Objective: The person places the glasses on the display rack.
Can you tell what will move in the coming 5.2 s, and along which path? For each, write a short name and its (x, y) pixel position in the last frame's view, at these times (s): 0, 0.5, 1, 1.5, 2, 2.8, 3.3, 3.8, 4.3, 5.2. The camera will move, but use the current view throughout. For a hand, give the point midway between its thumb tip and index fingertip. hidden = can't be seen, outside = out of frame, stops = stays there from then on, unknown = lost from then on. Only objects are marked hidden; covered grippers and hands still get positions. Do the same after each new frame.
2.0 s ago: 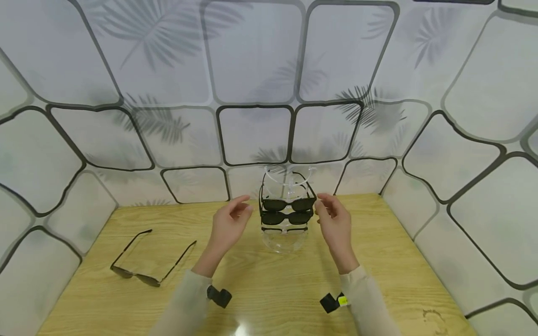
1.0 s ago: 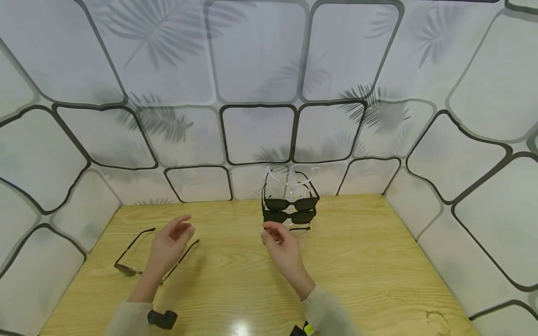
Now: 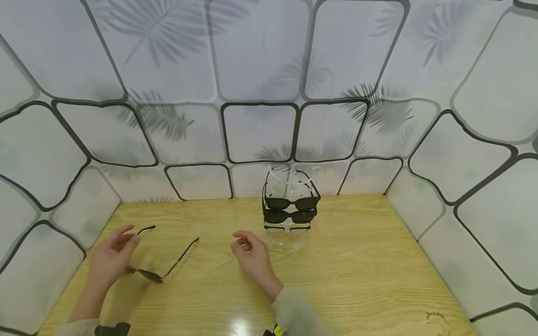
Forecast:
thin metal-framed dark sunglasses: (139, 270) (139, 270) (139, 270) (139, 270) (139, 270) (138, 270) (147, 270) (152, 268) (161, 264) (174, 256)
left hand: (138, 232) (115, 240) (115, 246) (118, 250) (120, 254) (121, 255) (127, 255) (133, 255) (138, 253) (150, 249)
right hand: (232, 239) (214, 248) (194, 261) (182, 267) (173, 268) (167, 267) (173, 262) (179, 259) (188, 253) (203, 243)

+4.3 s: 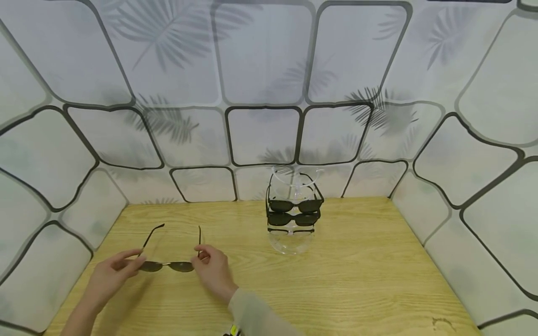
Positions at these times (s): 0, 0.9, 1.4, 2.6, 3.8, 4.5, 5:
thin metal-framed dark sunglasses: (166, 265) (179, 257) (188, 255) (205, 249) (222, 246) (238, 245) (252, 233)
left hand: (144, 254) (155, 249) (163, 247) (179, 243) (193, 237) (207, 234) (219, 223)
right hand: (193, 254) (207, 245) (216, 241) (233, 235) (252, 234) (272, 233) (287, 221)

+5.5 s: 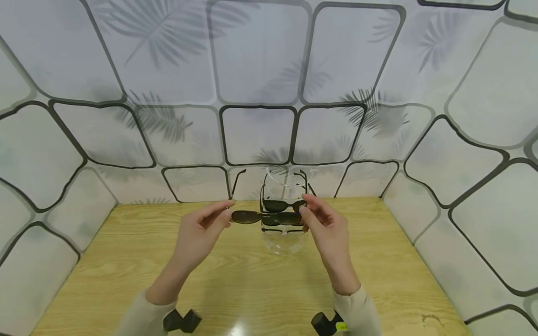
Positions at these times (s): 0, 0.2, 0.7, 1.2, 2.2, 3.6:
thin metal-framed dark sunglasses: (265, 216) (271, 212) (286, 204) (290, 197) (293, 189) (294, 190)
left hand: (233, 208) (238, 205) (254, 196) (260, 191) (265, 184) (266, 187)
right hand: (301, 203) (305, 199) (315, 190) (319, 185) (320, 178) (318, 179)

